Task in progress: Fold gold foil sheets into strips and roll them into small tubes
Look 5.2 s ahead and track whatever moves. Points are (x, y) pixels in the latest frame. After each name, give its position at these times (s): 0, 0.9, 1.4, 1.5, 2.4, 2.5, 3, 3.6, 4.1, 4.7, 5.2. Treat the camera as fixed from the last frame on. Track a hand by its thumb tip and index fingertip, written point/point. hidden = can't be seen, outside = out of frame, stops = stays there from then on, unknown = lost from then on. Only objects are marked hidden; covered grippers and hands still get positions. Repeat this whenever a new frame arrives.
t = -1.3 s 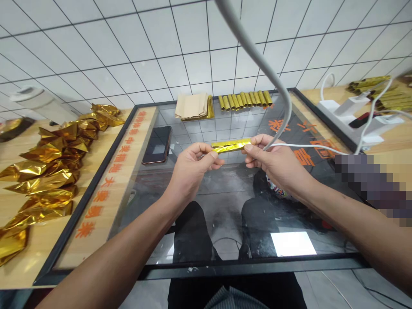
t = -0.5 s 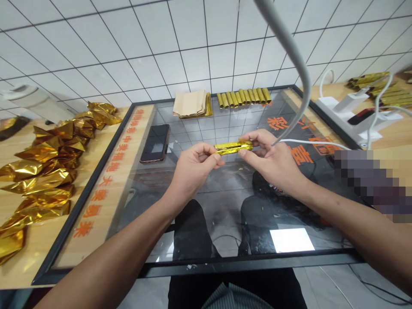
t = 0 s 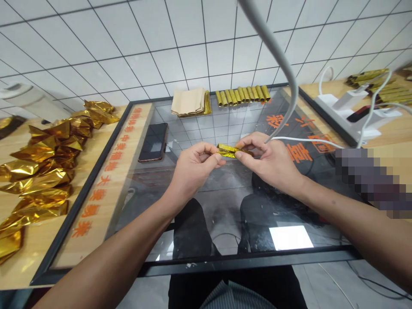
gold foil strip: (229, 151) (229, 156) (231, 157) (231, 157) (231, 161) (231, 163) (231, 167) (229, 169) (225, 164) stops
left hand: (224, 156)/(219, 156) (227, 157)/(222, 156) (228, 158)/(225, 158) (229, 158)/(225, 158) (225, 158)/(220, 158) (225, 158)/(220, 158) (225, 161)/(221, 152) (227, 161)/(224, 156) (228, 162)/(224, 154) (227, 164)/(224, 155) (225, 164)/(223, 157)
right hand: (237, 153)/(237, 151) (236, 157)/(231, 157) (236, 157)/(232, 160) (236, 156)/(232, 161) (235, 160)/(232, 164) (235, 160)/(232, 164) (235, 161)/(232, 166) (230, 167)/(227, 167) stops

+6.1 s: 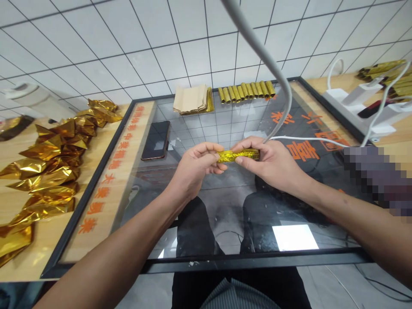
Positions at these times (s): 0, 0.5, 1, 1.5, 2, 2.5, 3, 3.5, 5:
gold foil strip: (238, 155) (240, 152) (240, 150) (242, 148) (241, 146) (238, 146) (235, 151) (233, 154) (231, 159)
left hand: (224, 155)/(223, 151) (231, 159)/(227, 150) (230, 158)/(229, 150) (229, 153)/(227, 148) (231, 158)/(226, 158) (232, 160)/(230, 155) (234, 161)/(233, 155) (233, 160)/(234, 160) (233, 159)/(233, 161)
right hand: (236, 159)/(234, 158) (235, 156)/(236, 151) (235, 158)/(237, 147) (236, 154)/(239, 142) (236, 154)/(240, 134) (242, 144)/(251, 135) (240, 146)/(247, 142) (236, 149)/(242, 146) (236, 152)/(244, 155)

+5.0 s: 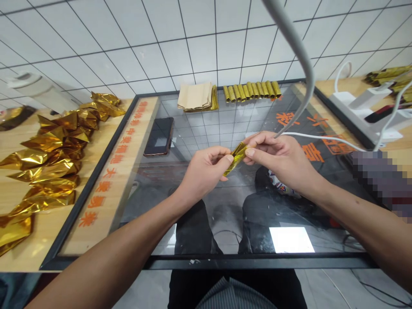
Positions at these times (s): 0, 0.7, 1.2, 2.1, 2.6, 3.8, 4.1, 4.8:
left hand: (237, 158)/(237, 161) (238, 159)/(237, 163) (239, 160)/(238, 163) (239, 160)/(238, 161) (240, 158)/(239, 163) (239, 164)/(246, 149) stops

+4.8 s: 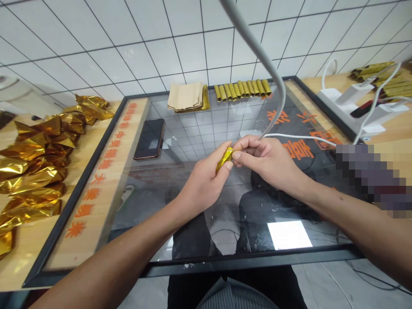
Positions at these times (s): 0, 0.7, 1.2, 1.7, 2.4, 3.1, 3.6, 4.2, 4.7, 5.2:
gold foil strip: (225, 157) (226, 154) (229, 155) (228, 156) (225, 156) (232, 152) (232, 153) (229, 156) stops
left hand: (231, 162)/(237, 147) (228, 153)/(236, 147) (229, 158)/(237, 149) (230, 155)/(240, 153) (230, 163)/(234, 161) (231, 160)/(238, 158) (232, 163)/(234, 165) (228, 157)/(234, 149) (228, 157)/(237, 155) (228, 158)/(232, 156)
right hand: (231, 155)/(235, 159) (227, 155)/(234, 157) (228, 157)/(237, 161) (228, 157)/(233, 156) (229, 159)/(236, 151) (231, 156)/(233, 143) (231, 160)/(231, 152) (227, 162)/(230, 153) (225, 164)/(232, 156) (227, 163)/(228, 155)

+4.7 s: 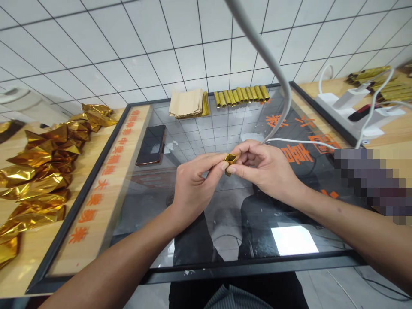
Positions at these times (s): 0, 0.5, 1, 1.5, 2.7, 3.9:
gold foil strip: (230, 162) (229, 162) (228, 162) (227, 162) (226, 162) (226, 152)
left hand: (227, 163)/(236, 160) (227, 163)/(231, 161) (224, 160)/(231, 159) (224, 161)/(230, 163) (225, 164)/(226, 162) (222, 158)/(220, 148)
right hand: (224, 169)/(231, 161) (226, 168)/(227, 161) (226, 168)/(225, 159) (229, 164)/(221, 165) (225, 169)/(224, 161) (230, 157)/(234, 147)

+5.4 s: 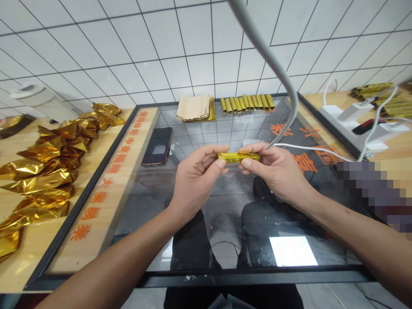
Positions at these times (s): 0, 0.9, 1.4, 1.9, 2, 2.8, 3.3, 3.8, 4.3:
left hand: (230, 160)/(226, 152) (229, 162)/(222, 157) (229, 163)/(229, 160) (234, 169)/(234, 159) (235, 170)/(235, 158) (232, 167)/(233, 161) (233, 165)/(233, 162) (227, 164)/(227, 167) (221, 161)/(224, 165)
right hand: (241, 162)/(240, 153) (239, 164)/(237, 157) (239, 165)/(235, 159) (238, 168)/(233, 157) (237, 168)/(233, 159) (236, 164)/(234, 161) (235, 162)/(233, 164) (237, 162)/(235, 163) (238, 163)/(237, 157)

